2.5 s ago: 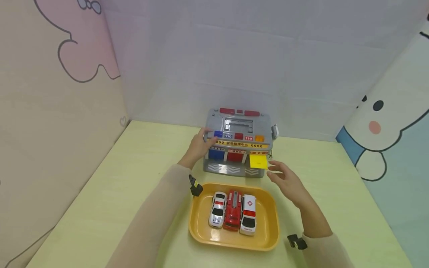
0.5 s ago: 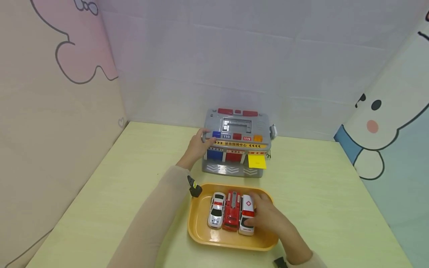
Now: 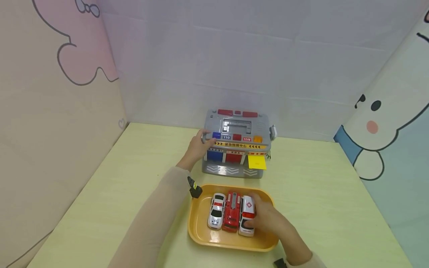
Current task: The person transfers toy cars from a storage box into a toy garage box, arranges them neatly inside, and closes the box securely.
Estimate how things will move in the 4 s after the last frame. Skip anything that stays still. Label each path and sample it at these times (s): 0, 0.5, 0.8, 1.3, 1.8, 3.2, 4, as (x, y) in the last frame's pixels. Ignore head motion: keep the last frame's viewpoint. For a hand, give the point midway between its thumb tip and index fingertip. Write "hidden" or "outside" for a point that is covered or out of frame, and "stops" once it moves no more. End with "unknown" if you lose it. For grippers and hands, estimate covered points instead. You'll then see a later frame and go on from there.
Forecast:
white toy ambulance: (247, 215) (248, 214) (247, 212) (252, 211) (264, 202) (273, 185) (272, 176)
right hand: (245, 210) (245, 208) (244, 206) (249, 204) (263, 193) (273, 177) (272, 169)

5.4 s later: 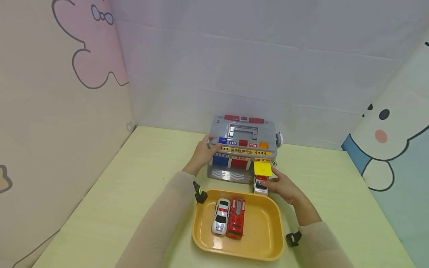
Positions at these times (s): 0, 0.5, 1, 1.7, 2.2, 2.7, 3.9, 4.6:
right hand: (262, 174) (262, 176) (263, 174) (262, 177) (259, 177) (264, 171) (270, 156) (266, 155)

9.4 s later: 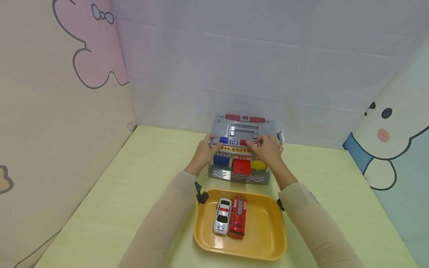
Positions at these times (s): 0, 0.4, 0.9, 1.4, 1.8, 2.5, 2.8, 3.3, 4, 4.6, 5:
right hand: (251, 143) (251, 143) (251, 140) (254, 142) (254, 151) (253, 176) (251, 190) (244, 204) (237, 214) stops

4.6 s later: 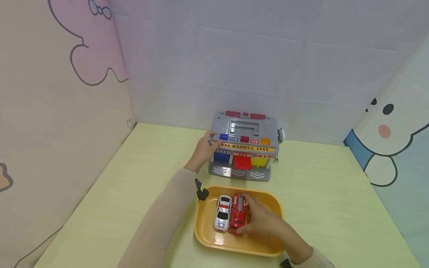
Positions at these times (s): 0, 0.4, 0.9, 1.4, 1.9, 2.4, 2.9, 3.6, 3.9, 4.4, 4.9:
red toy fire truck: (238, 214) (239, 215) (244, 213) (246, 213) (251, 207) (257, 197) (262, 186) (260, 178) (260, 177) (259, 176) (257, 175)
right hand: (237, 211) (237, 213) (242, 213) (245, 212) (250, 206) (256, 197) (261, 185) (259, 174) (259, 173) (259, 170) (256, 169)

